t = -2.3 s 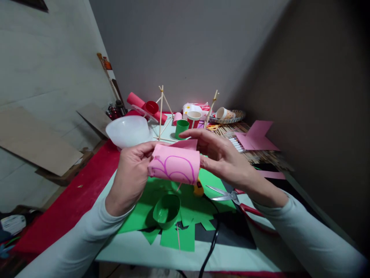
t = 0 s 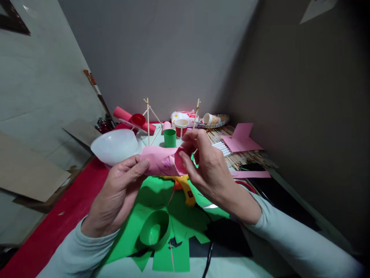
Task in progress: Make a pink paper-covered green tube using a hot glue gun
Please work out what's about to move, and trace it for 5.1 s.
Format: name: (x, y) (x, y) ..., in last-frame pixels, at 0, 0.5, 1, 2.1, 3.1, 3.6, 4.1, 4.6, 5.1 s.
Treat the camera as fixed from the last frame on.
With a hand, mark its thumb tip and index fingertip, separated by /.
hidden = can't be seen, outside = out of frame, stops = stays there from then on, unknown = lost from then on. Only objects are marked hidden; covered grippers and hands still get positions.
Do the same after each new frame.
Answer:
pink paper tube with purple drawing: (162, 161) (154, 157) (164, 181) (163, 196) (160, 172) (161, 161) (162, 162) (163, 160) (160, 155)
left hand: (154, 158)/(154, 160) (153, 160)/(146, 158) (146, 163)/(155, 151) (157, 169)/(158, 177) (142, 150)/(143, 166) (153, 158)/(147, 147) unknown
right hand: (184, 151)/(183, 143) (171, 153)/(175, 151) (168, 170)/(169, 178) (165, 178)/(172, 163) (164, 165)/(177, 171) (167, 158)/(176, 163) (167, 155)/(176, 165) (164, 163)/(173, 169) (164, 165)/(170, 168)

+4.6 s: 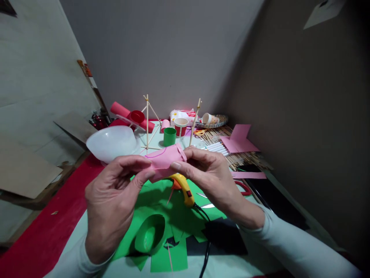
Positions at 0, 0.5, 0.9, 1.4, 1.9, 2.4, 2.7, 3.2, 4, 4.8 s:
pink paper tube with purple drawing: (165, 161) (161, 155) (163, 155) (170, 163) (169, 161) (162, 151) (160, 151) (160, 152) (161, 155) (162, 160)
left hand: (156, 167)/(147, 164) (158, 161)/(155, 159) (160, 160)/(154, 161) (163, 166)/(156, 168) (160, 163)/(154, 164) (154, 156)/(151, 155) (156, 157)/(155, 152) (154, 159)/(151, 159) (158, 158)/(149, 166) (163, 162)/(161, 165)
right hand: (168, 164)/(175, 169) (166, 165)/(171, 168) (166, 168)/(172, 174) (184, 152)/(173, 150) (185, 148)/(179, 151) (174, 163)/(171, 154) (174, 160)/(166, 139) (175, 155)/(169, 158) (169, 169)/(166, 152) (167, 170)/(168, 171)

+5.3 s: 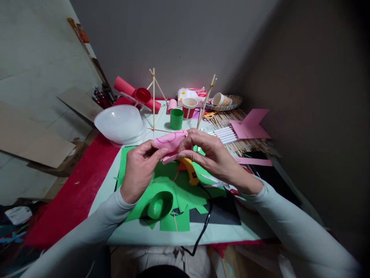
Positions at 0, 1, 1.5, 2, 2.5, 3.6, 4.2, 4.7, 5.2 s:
pink paper tube with purple drawing: (170, 144) (172, 140) (172, 141) (170, 141) (172, 142) (177, 140) (184, 151) (181, 153) (186, 145)
left hand: (172, 148)/(171, 147) (171, 148)/(166, 152) (170, 146)/(164, 150) (168, 143)/(158, 150) (169, 148)/(162, 156) (177, 147)/(168, 150) (180, 151)/(171, 157) (174, 147)/(168, 152) (181, 143)/(186, 140)
right hand: (178, 156)/(183, 157) (179, 147)/(185, 130) (182, 141)/(187, 142) (181, 144)/(185, 139) (182, 143)/(188, 132) (187, 150)/(185, 155) (196, 136)/(189, 139) (193, 139)/(188, 141) (198, 142)/(197, 153)

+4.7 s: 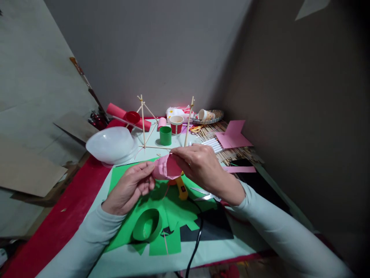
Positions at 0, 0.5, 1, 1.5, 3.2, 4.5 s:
pink paper tube with purple drawing: (166, 168) (169, 160) (165, 157) (166, 155) (162, 159) (169, 160)
left hand: (158, 163)/(155, 169) (164, 158)/(168, 155) (159, 158)/(167, 156) (158, 164)/(167, 161) unknown
right hand: (176, 154)/(173, 156) (180, 156)/(180, 166) (181, 157)/(177, 166) (179, 161)/(181, 174) (175, 167)/(181, 183) (176, 163)/(185, 185)

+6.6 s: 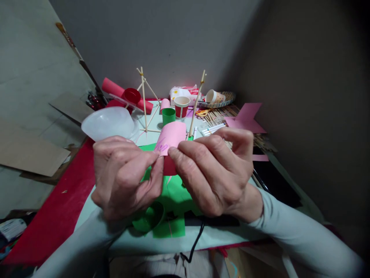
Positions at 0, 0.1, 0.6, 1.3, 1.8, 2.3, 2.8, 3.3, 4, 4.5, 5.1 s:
pink paper tube with purple drawing: (171, 143) (172, 143) (168, 140) (175, 146) (187, 175) (188, 170) (187, 174) (181, 170) (183, 176) (184, 180) (185, 174)
left hand: (156, 152)/(163, 154) (157, 154)/(168, 157) (153, 155)/(160, 157) (167, 155)/(173, 148) (172, 162)/(192, 169) (174, 156)/(178, 163) (172, 155)/(174, 166) (172, 152)/(169, 162) (173, 157)/(177, 164) (175, 164)/(173, 170) (173, 160)/(172, 161)
right hand: (178, 160)/(172, 163) (177, 161)/(175, 166) (188, 149)/(184, 162) (183, 141)/(183, 148) (181, 156)/(180, 158) (186, 149)/(183, 152) (180, 155)/(187, 164) (178, 152)/(186, 157) (181, 162)/(179, 164) (182, 166)/(185, 170) (181, 158)/(180, 161)

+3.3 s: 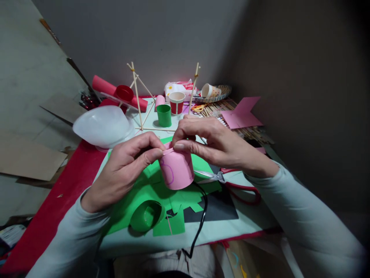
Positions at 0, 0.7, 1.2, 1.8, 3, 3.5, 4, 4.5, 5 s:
pink paper tube with purple drawing: (176, 168) (178, 174) (179, 177) (180, 172) (181, 166) (180, 169) (186, 175) (176, 186) (187, 178)
left hand: (166, 149)/(164, 160) (167, 154)/(172, 161) (169, 162)/(167, 168) (167, 158)/(166, 159) (166, 148)/(169, 156) (167, 150)/(166, 160) (165, 160)/(162, 168) (163, 159)/(162, 167) (165, 162)/(164, 168)
right hand: (171, 149)/(180, 154) (174, 160)/(173, 162) (175, 164)/(180, 167) (174, 156)/(175, 158) (174, 151)/(175, 153) (177, 155)/(179, 157) (187, 154)/(188, 143) (185, 160)/(179, 164) (185, 154)/(175, 157)

